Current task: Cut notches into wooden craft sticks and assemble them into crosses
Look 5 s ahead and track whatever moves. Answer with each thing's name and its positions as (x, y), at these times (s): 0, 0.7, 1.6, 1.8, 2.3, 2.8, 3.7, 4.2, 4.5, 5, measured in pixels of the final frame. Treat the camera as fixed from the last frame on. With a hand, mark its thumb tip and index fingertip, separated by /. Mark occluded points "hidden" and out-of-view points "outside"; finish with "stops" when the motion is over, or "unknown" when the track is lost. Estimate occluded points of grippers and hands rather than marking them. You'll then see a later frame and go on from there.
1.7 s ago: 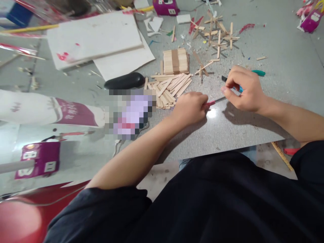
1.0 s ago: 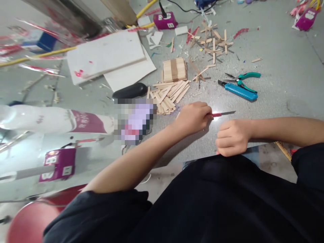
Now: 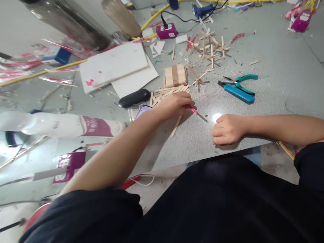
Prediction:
pink-handled knife: (196, 112) (197, 110) (208, 83) (206, 85) (212, 89) (218, 83) (203, 68) (175, 78) (176, 77) (178, 79)
blue utility knife: (238, 92) (238, 92) (238, 92) (230, 88) (246, 84) (247, 84) (252, 86) (219, 93) stops
teal-handled pliers: (239, 82) (239, 82) (239, 82) (231, 80) (248, 78) (248, 77) (248, 76) (258, 79) stops
assembled craft stick cross: (198, 78) (198, 78) (198, 78) (198, 78) (198, 78) (198, 78) (198, 78) (196, 64) (203, 65) (207, 82)
left hand: (188, 106)/(192, 111) (190, 101)/(193, 107) (196, 83)/(201, 85) (196, 85)/(201, 87) (200, 92)/(203, 92) (208, 85)/(210, 86) (196, 77)/(198, 79) (173, 82)/(173, 90) (172, 84)/(173, 88) (175, 84)/(175, 90)
right hand: (211, 143)/(222, 138) (211, 140)/(222, 135) (210, 116)/(215, 114) (225, 93)/(232, 77) (241, 86)/(250, 76) (240, 86)/(248, 77) (241, 83)/(248, 74) (200, 72)/(199, 70) (209, 64)/(207, 68) (210, 85)/(210, 89)

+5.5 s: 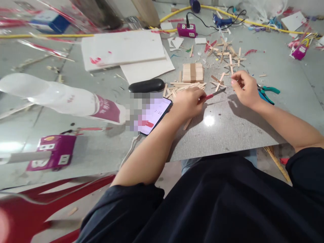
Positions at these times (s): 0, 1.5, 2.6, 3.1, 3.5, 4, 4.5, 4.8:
pink-handled knife: (211, 96) (208, 87) (213, 112) (225, 116) (219, 113) stops
left hand: (203, 99)/(205, 100) (201, 91)/(199, 91) (199, 114)/(202, 113) (223, 115)/(218, 116) (232, 140)/(247, 138) (186, 89)/(187, 88) (185, 96)/(186, 95) (187, 97)/(188, 98)
right hand: (231, 81)/(228, 80) (205, 156)/(203, 125) (282, 143)/(293, 143) (262, 94)/(234, 91) (226, 87)/(206, 79) (229, 106)/(220, 93) (234, 109)/(225, 95) (234, 109)/(226, 94)

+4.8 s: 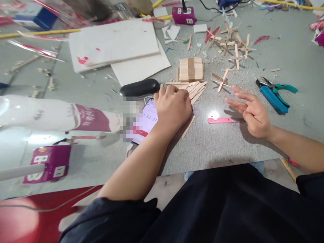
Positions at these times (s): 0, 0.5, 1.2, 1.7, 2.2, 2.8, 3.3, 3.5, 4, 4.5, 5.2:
wooden craft stick: hidden hidden hidden hidden hidden hidden (224, 114) (227, 120) (229, 124) (228, 122) (229, 116)
left hand: (187, 98)/(188, 99) (195, 100)/(199, 96) (228, 138)/(239, 131) (205, 110)/(207, 106) (187, 95)/(183, 98) (185, 97)/(183, 101) (216, 126)/(213, 130) (217, 131)/(213, 136) (219, 133)/(215, 135) (220, 128)/(216, 131) (217, 121)/(216, 125)
right hand: (241, 113)/(232, 96) (244, 124)/(237, 88) (268, 91)/(230, 88) (262, 92)/(232, 85) (261, 94)/(230, 90) (256, 95)/(230, 96) (233, 114)/(232, 105) (233, 112)/(235, 120) (231, 112)/(239, 129) (229, 112)/(239, 127) (233, 105)/(244, 125)

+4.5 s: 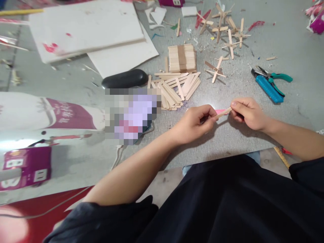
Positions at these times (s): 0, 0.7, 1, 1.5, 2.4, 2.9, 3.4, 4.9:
wooden craft stick: (224, 113) (225, 107) (225, 109) (225, 112) (222, 94) (215, 86) (175, 21) (181, 29)
left hand: (215, 120)/(212, 123) (212, 113)/(211, 117) (216, 114)/(216, 122) (224, 119)/(219, 124) (189, 92)/(184, 91) (190, 91)/(190, 91) (190, 90)/(192, 92) (187, 111)/(183, 110)
right hand: (224, 102)/(236, 118) (229, 95)/(241, 116) (235, 95)/(241, 117) (235, 95)/(238, 116) (227, 98)/(236, 98) (224, 88)/(231, 91) (171, 33)/(175, 24) (222, 109)/(225, 112)

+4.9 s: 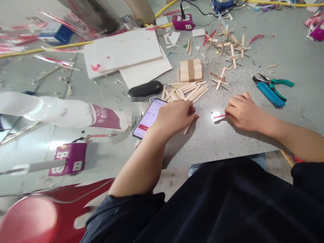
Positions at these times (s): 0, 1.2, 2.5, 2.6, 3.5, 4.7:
pink-handled knife: (223, 116) (237, 93) (219, 117) (219, 119) (228, 120) (224, 115)
wooden craft stick: (189, 126) hidden (214, 112) (214, 113) (220, 113) (223, 111)
left hand: (194, 115)/(190, 114) (205, 112)/(205, 113) (203, 117)/(211, 116) (204, 117)/(211, 117) (214, 115)/(218, 113) (214, 113)/(220, 113)
right hand: (226, 113)/(228, 116) (234, 92)/(232, 93) (224, 111)/(221, 109) (222, 115)/(221, 113) (230, 113)/(228, 114) (227, 112)/(231, 114)

